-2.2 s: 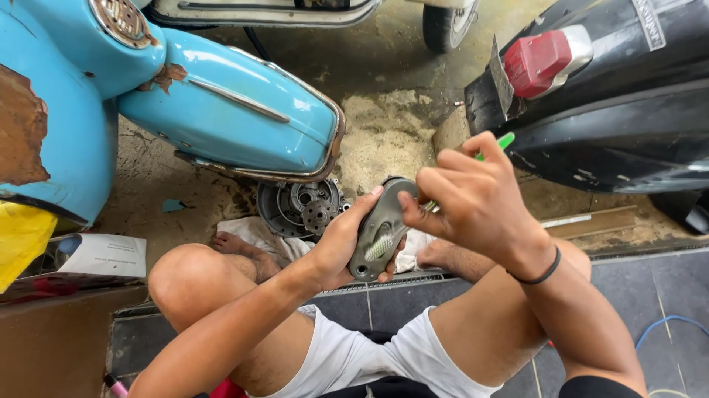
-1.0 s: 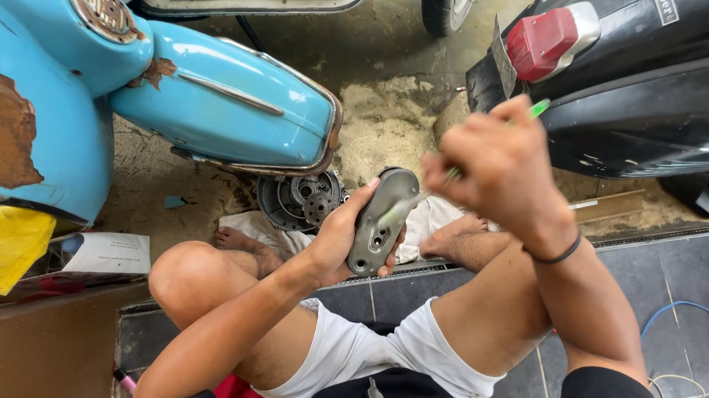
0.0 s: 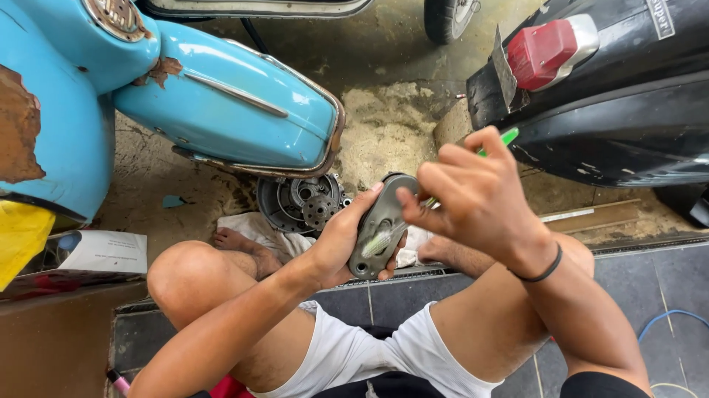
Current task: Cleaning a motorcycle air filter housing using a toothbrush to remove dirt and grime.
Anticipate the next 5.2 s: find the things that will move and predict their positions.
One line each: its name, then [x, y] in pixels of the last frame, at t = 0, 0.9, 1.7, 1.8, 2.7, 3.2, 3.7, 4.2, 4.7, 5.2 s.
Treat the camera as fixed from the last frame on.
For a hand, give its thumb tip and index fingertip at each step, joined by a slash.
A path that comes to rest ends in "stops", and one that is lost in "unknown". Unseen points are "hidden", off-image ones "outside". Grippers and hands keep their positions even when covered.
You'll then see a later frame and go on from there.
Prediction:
green toothbrush: [442, 195] [490, 142] [478, 159] [446, 189] [478, 159] [483, 161] [445, 194] [465, 171] [479, 161] [433, 206]
right hand: [407, 172]/[441, 194] [454, 127]/[480, 151] [440, 141]/[466, 165] [414, 165]/[446, 187] [437, 144]/[472, 167] [445, 150]/[467, 169] [410, 172]/[439, 188] [428, 152]/[458, 174] [444, 144]/[469, 167] [399, 182]/[432, 203]

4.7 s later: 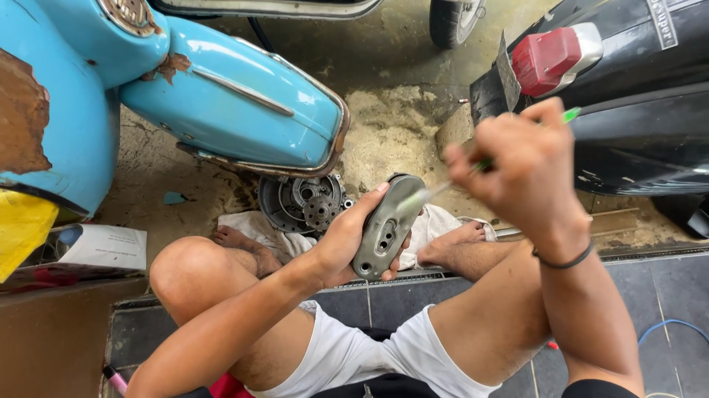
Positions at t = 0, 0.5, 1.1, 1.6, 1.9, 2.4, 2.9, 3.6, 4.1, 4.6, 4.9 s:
green toothbrush: [487, 164] [441, 207] [466, 178] [460, 182] [445, 199] [485, 161] [452, 194] [466, 180] [442, 202] [481, 169] [460, 189]
right hand: [452, 145]/[477, 169] [407, 182]/[439, 204] [424, 159]/[456, 184] [428, 161]/[454, 180] [409, 178]/[445, 197] [443, 149]/[474, 169] [415, 178]/[444, 194] [421, 167]/[457, 188] [404, 184]/[443, 201] [440, 159]/[472, 176] [427, 171]/[454, 187]

